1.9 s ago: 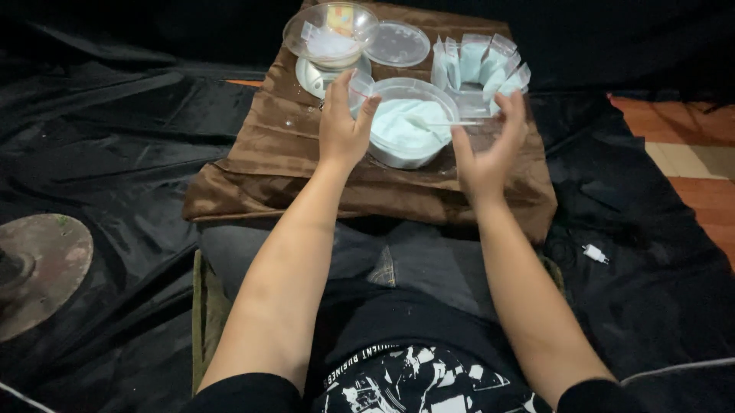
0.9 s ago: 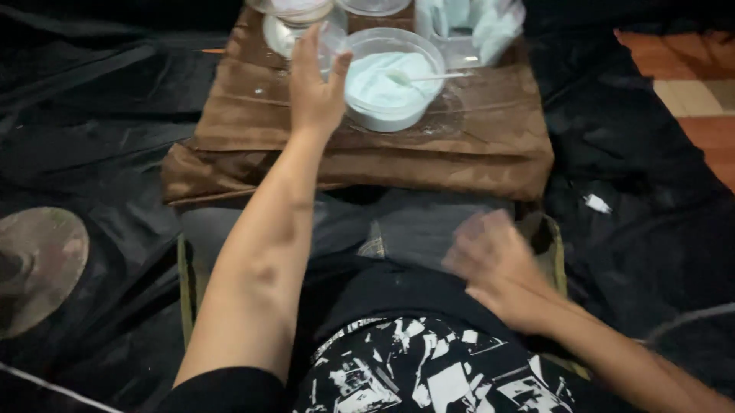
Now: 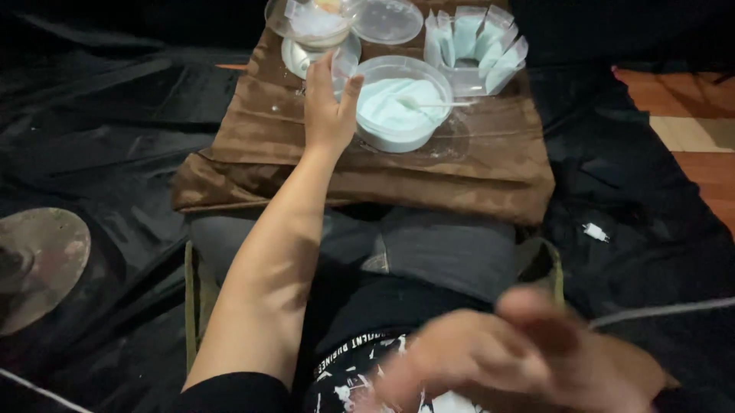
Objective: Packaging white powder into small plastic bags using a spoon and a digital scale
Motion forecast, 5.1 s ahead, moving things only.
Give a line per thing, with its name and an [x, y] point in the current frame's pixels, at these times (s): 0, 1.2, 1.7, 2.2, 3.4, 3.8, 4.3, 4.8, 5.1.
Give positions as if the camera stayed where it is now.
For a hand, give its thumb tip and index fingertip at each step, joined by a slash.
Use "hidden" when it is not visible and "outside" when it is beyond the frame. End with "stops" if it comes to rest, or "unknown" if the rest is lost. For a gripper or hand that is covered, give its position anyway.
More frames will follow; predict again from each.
white plastic spoon: [434, 104] [434, 104] [434, 104] [434, 104] [426, 90] [430, 85] [434, 75] stops
small clear zip bag with red seal: [343, 69] [336, 60] [337, 66] [338, 68] [341, 74] [347, 77] [351, 78] [353, 81] [355, 87]
left hand: [358, 74]/[337, 48] [350, 67]/[331, 45] [356, 72]/[336, 50] [351, 73]/[336, 49] [363, 78]/[334, 59] [367, 83]/[339, 61] [371, 84]/[345, 58] [374, 91]/[347, 61] [379, 96]/[357, 68]
right hand: [462, 374]/[391, 354] [430, 199]/[423, 162] [486, 189]/[489, 144] outside [431, 82]/[434, 86] [427, 78]/[424, 74] [454, 62]/[449, 60] [466, 66]/[460, 65] [464, 63]/[457, 65]

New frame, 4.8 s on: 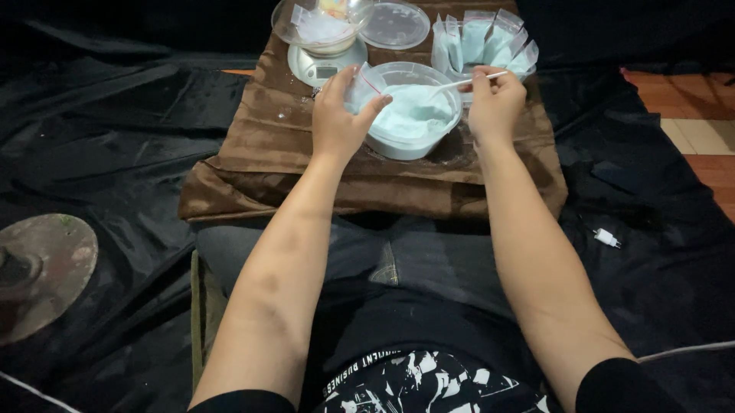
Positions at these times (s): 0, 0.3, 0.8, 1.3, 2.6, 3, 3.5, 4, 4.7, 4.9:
white plastic spoon: [454, 84] [451, 84] [436, 76] [452, 74] [440, 73] [432, 78] [449, 102] [447, 77] [459, 77] [440, 103]
left hand: [387, 98]/[359, 68] [392, 103]/[369, 75] [394, 110]/[374, 81] [392, 104]/[372, 72] [394, 107]/[372, 74] [393, 105]/[373, 74] [383, 89]/[360, 61] [395, 109]/[374, 75] [389, 98]/[369, 69] [369, 88]/[352, 59]
right hand: [479, 72]/[473, 71] [477, 69]/[470, 71] [454, 68]/[448, 64] [468, 67]/[462, 67] [467, 61]/[460, 62] [451, 75]/[443, 72] [458, 88]/[452, 91] [481, 68]/[472, 71] [485, 68]/[479, 69] [450, 92]/[443, 95]

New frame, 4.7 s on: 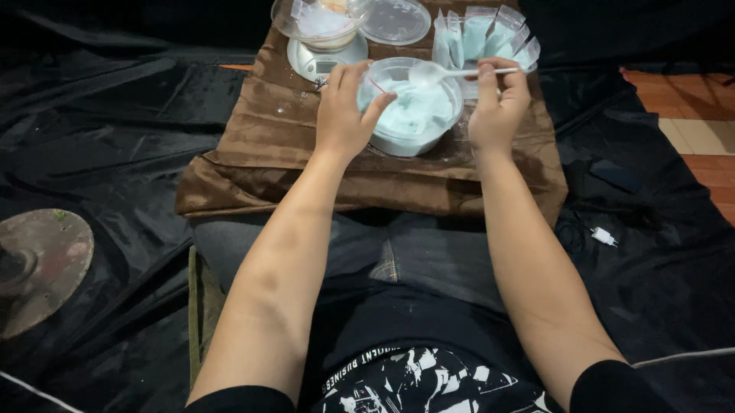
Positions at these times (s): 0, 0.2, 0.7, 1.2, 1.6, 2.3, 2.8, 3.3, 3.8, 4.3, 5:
white plastic spoon: [462, 72] [442, 99] [454, 78] [438, 75] [421, 79] [442, 107] [447, 92] [439, 82] [432, 85] [454, 94] [457, 103]
small clear zip bag with red seal: [371, 88] [360, 73] [373, 88] [373, 91] [372, 90] [374, 92] [373, 92] [373, 95] [373, 95] [377, 94] [402, 85]
left hand: [391, 93]/[371, 64] [372, 83]/[354, 53] [393, 96]/[373, 68] [396, 102]/[376, 73] [392, 98]/[372, 69] [395, 99]/[375, 67] [397, 103]/[374, 70] [397, 106]/[376, 77] [395, 104]/[377, 76] [396, 100]/[385, 80] [414, 99]/[399, 76]
right hand: [488, 64]/[482, 65] [452, 89]/[445, 91] [485, 68]/[476, 71] [460, 66]/[453, 67] [433, 74]/[427, 76] [448, 98]/[442, 101] [473, 84]/[469, 85] [463, 76]/[458, 74] [455, 83]/[446, 84] [480, 90]/[472, 90] [474, 92]/[467, 96]

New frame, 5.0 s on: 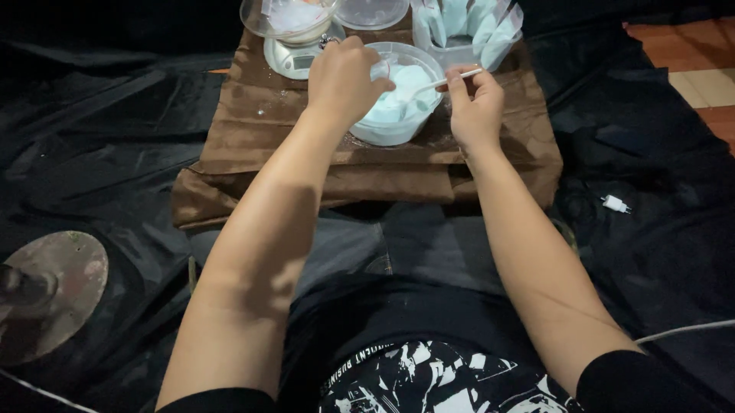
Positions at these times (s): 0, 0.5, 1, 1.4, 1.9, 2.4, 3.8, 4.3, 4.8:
white plastic spoon: [436, 84] [435, 84] [436, 83] [435, 86] [414, 94] stops
small clear zip bag with red seal: [380, 71] [388, 65] [393, 68] [377, 62] [363, 36] [399, 37] [430, 39] [406, 54] [401, 53]
left hand: [393, 85]/[376, 62] [398, 83]/[379, 59] [394, 85]/[379, 68] [397, 74]/[377, 50] [379, 29]/[374, 28] [415, 43]/[399, 30] [362, 70]/[381, 52] [380, 17]/[363, 21] [397, 76]/[378, 17]
right hand: [453, 70]/[447, 75] [448, 72]/[442, 78] [449, 73]/[444, 75] [446, 76]/[440, 76] [446, 76]/[477, 42] [396, 72]/[402, 56] [450, 55]/[435, 33] [429, 62]/[417, 33] [410, 52]/[407, 25]

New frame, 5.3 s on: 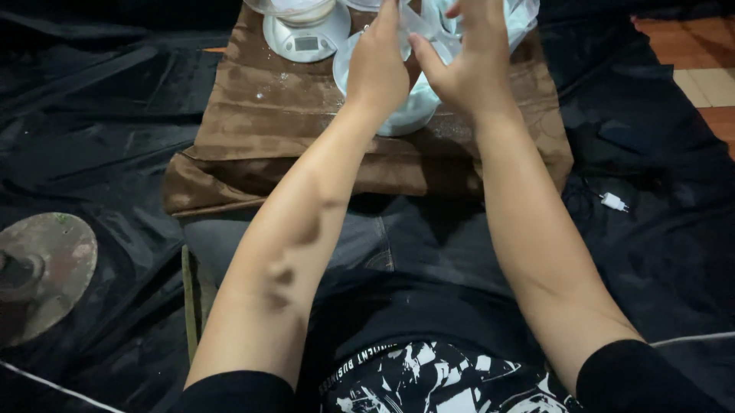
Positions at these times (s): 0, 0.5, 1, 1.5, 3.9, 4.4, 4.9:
right hand: [417, 34]/[450, 23] [432, 19]/[423, 9] [427, 28]/[432, 19] [441, 9]/[436, 6] [581, 10]/[599, 40] [544, 13]/[561, 9] unknown

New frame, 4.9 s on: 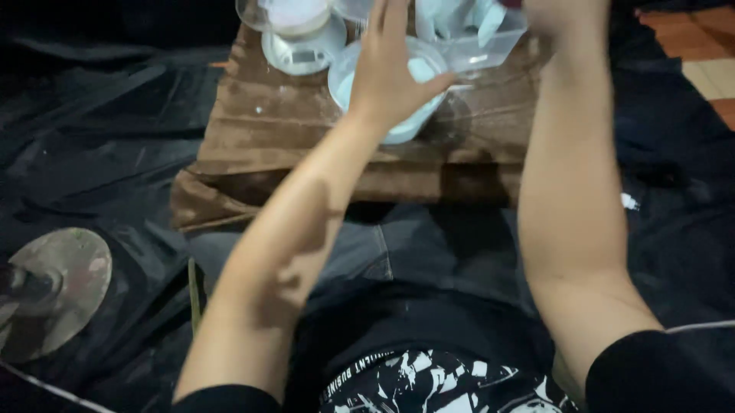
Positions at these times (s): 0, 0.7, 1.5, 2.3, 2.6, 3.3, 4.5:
small zip bag of pale powder: hidden [393, 51] [383, 48] [390, 36] [392, 33] [386, 48] [389, 50]
left hand: [455, 65]/outside [394, 57]/[392, 28] [411, 53]/[395, 19] [412, 32]/[412, 27] [413, 34]/[412, 25] [401, 8]/[400, 10] [396, 26]/[383, 2]

